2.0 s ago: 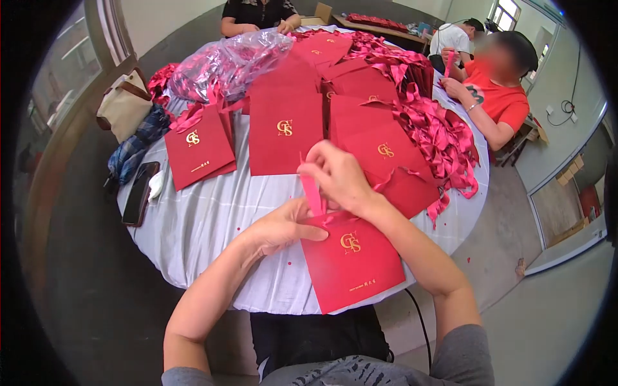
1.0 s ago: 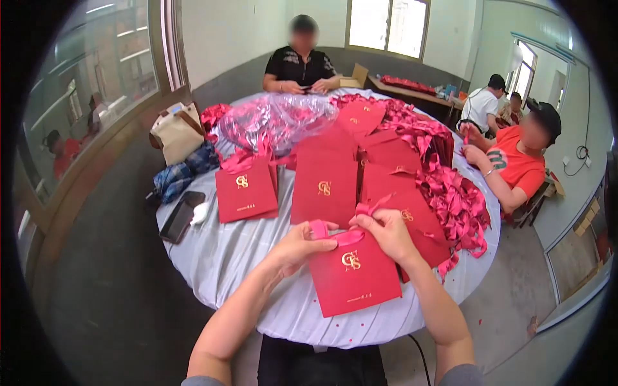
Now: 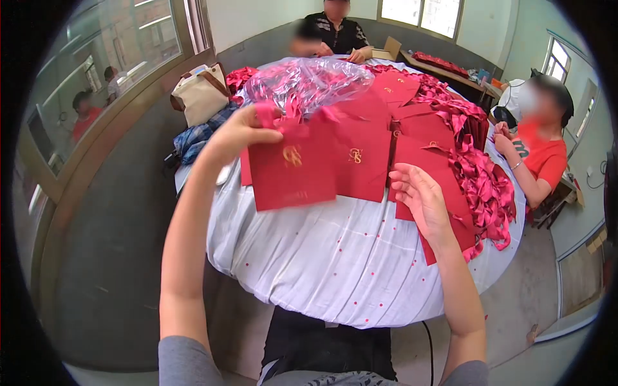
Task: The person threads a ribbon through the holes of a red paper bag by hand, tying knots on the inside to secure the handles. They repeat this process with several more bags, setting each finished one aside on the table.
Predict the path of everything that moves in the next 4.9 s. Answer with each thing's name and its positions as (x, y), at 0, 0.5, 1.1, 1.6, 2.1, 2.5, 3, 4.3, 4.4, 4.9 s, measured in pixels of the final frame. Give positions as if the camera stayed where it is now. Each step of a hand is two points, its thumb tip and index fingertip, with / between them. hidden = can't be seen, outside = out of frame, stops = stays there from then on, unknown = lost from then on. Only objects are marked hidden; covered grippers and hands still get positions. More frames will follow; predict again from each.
red paper bag with ribbon handles: (293, 166) (280, 167) (272, 164) stops
red paper bag with gold logo: (359, 161) (359, 161) (359, 161) (361, 173) (369, 183) (385, 231) (389, 264) (373, 209) stops
pink satin ribbon: hidden hidden hidden hidden (483, 209) (488, 202) (468, 233) (443, 202) (441, 200) (433, 229)
left hand: (279, 136)/(284, 114) (283, 178)/(255, 142) (335, 157)/(329, 128) (348, 155)/(352, 136) (350, 162)/(358, 147) (354, 210)/(355, 201) (360, 247)/(374, 237) (335, 197)/(340, 188) (335, 198)/(340, 185) (330, 191)/(343, 179)
right hand: (416, 169)/(399, 166) (399, 182)/(387, 182) (435, 165)/(426, 162) (491, 169)/(489, 169) (480, 202)/(485, 207) (498, 179)/(490, 179) (475, 199)/(470, 188) (405, 226)/(404, 217) (405, 225)/(406, 221) (446, 180)/(445, 179)

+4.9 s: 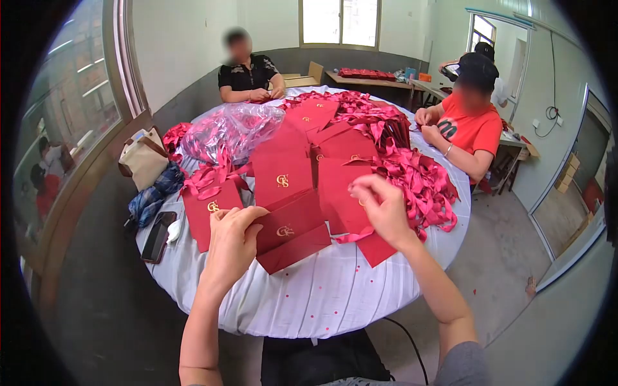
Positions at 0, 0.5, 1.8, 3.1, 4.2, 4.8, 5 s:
red paper bag with gold logo: (289, 232) (310, 236) (311, 247) (314, 236) (315, 263) (339, 263) (345, 264)
pink satin ribbon: (357, 234) (362, 256) (317, 239) (345, 245) (319, 234) (357, 279) (359, 280)
left hand: (255, 226)/(262, 213) (282, 224)/(288, 215) (279, 234)/(293, 217) (294, 257)/(301, 232) (305, 251)/(312, 233) (313, 264)/(315, 256) (313, 263)/(311, 255)
right hand: (356, 188)/(356, 188) (322, 201)/(321, 205) (297, 236)/(304, 238) (300, 243)/(303, 251) (322, 246)/(327, 239) (326, 252)/(325, 255) (322, 251)/(328, 249)

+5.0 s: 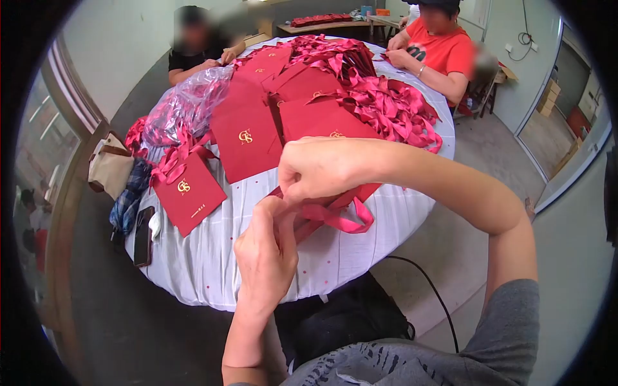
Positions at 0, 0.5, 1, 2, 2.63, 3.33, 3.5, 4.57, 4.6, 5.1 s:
red paper bag with gold logo: (323, 207) (324, 208) (325, 200) (294, 173) (296, 165) (299, 182) (301, 181) (319, 175) (320, 175) (318, 184)
pink satin ribbon: (344, 222) (338, 213) (290, 200) (330, 182) (311, 182) (323, 211) (327, 209) (337, 207) stops
left hand: (286, 214)/(281, 205) (294, 219)/(287, 209) (292, 217)/(300, 196) (273, 166)/(256, 172) (293, 151)/(292, 140) (295, 159)/(300, 155) (294, 160)/(300, 156) (309, 169)/(315, 149) (309, 169)/(315, 148) (309, 176)/(309, 153)
right hand: (292, 197)/(301, 194) (282, 175)/(286, 176) (231, 129)/(235, 137) (388, 194)/(383, 189) (383, 146)/(371, 156) (316, 161)/(317, 171) (315, 164)/(318, 171) (325, 164)/(331, 173) (324, 162)/(331, 171) (328, 162)/(332, 144)

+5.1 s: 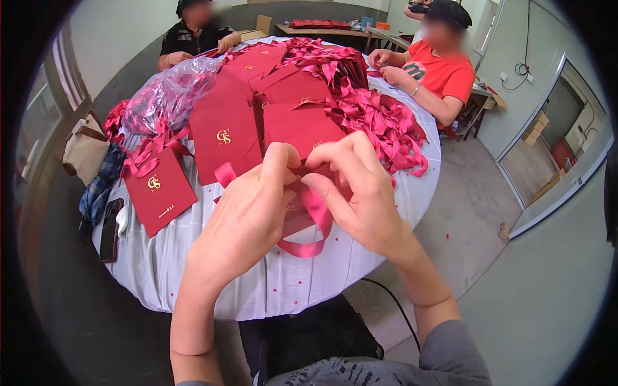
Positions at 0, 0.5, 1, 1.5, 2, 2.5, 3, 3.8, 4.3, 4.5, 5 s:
red paper bag with gold logo: (297, 205) (308, 207) (309, 209) (319, 200) (320, 203) (306, 205) (284, 215) (277, 229) (277, 221) (205, 208) (237, 203)
pink satin ribbon: (315, 232) (324, 228) (320, 227) (302, 164) (312, 138) (305, 169) (282, 179) (264, 189) (256, 181) (234, 127) (247, 133)
left hand: (288, 194)/(291, 169) (296, 197)/(297, 179) (297, 196)/(302, 181) (301, 199)/(308, 188) (310, 198)/(304, 184) (278, 204)/(293, 176) (211, 187)/(213, 200) (228, 167)/(231, 176) (233, 165)/(241, 170) (240, 175)/(262, 177) (256, 183)/(276, 185)
right hand: (311, 181)/(318, 162) (308, 183)/(322, 180) (302, 176)/(309, 179) (292, 107)/(290, 117) (312, 165)/(309, 182) (307, 154)/(298, 162) (301, 143)/(292, 154) (289, 157)/(288, 169) (308, 141)/(286, 153) (267, 175)/(251, 156) (262, 171)/(255, 152)

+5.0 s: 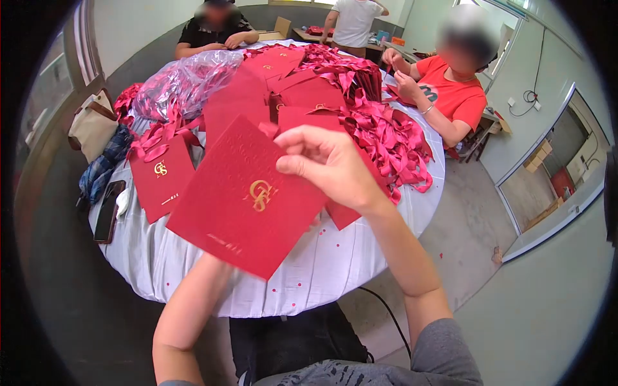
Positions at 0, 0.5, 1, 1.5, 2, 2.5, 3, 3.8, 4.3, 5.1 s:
red paper bag with gold logo: (249, 198) (277, 211) (284, 211) (286, 213) (284, 189) (273, 189) (273, 201) (273, 195) (273, 185) (267, 203)
pink satin ribbon: (268, 129) (249, 173) (251, 176) (251, 175) (303, 146) (288, 138) (287, 145) (287, 141) (283, 135) (261, 160)
pink satin ribbon: (374, 177) (374, 177) (374, 177) (374, 177) (367, 173) (306, 155) (286, 186) (277, 200) (279, 199) (285, 233)
left hand: (270, 180)/(289, 184) (235, 196)/(248, 179) (240, 200)/(251, 189) (242, 206)/(241, 199) (245, 186)/(247, 176) (236, 173)/(242, 161) (237, 175)/(247, 167) (244, 188)/(245, 169) (245, 192)/(246, 176) (244, 197)/(240, 171)
right hand: (281, 168)/(275, 149) (279, 193)/(271, 173) (295, 199)/(294, 187) (294, 206)/(296, 198) (360, 173)/(364, 166) (302, 146)/(298, 134) (267, 177)/(271, 180) (264, 186)/(272, 192) (262, 185)/(268, 192) (261, 178)/(268, 178)

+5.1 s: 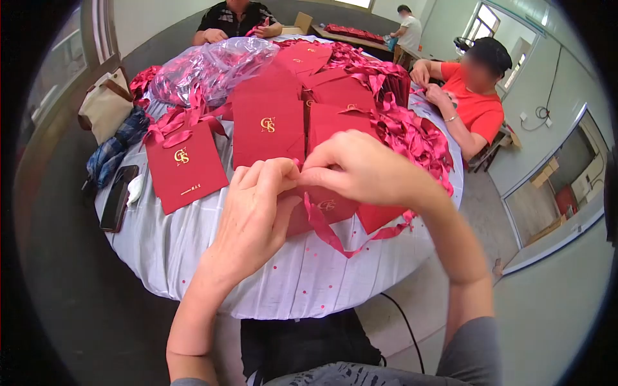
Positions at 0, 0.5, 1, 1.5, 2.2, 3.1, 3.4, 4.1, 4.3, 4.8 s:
red paper bag with gold logo: (319, 205) (340, 201) (340, 204) (336, 203) (351, 194) (324, 199) (317, 197) (317, 199) (318, 198) (331, 191)
pink satin ribbon: (314, 159) (299, 176) (367, 174) (370, 163) (364, 157) (344, 145) (338, 142) (339, 141) (341, 143) (348, 147)
pink satin ribbon: (333, 236) (327, 213) (331, 229) (337, 225) (381, 214) (321, 199) (309, 197) (342, 174) (339, 176) (337, 181)
left hand: (291, 197)/(294, 169) (303, 218)/(316, 202) (313, 212)/(328, 190) (315, 200)/(310, 189) (333, 183)/(335, 172) (319, 162)/(320, 160) (316, 159)/(320, 158) (314, 168)/(320, 159) (313, 174)/(322, 159) (327, 182)/(337, 163)
right hand: (311, 178)/(315, 178) (313, 130)/(315, 145) (325, 100)/(326, 116) (354, 247)/(356, 243) (433, 227)/(435, 215) (353, 186)/(352, 193) (346, 183)/(347, 188) (340, 180)/(351, 190) (340, 181)/(349, 189) (345, 178)/(357, 192)

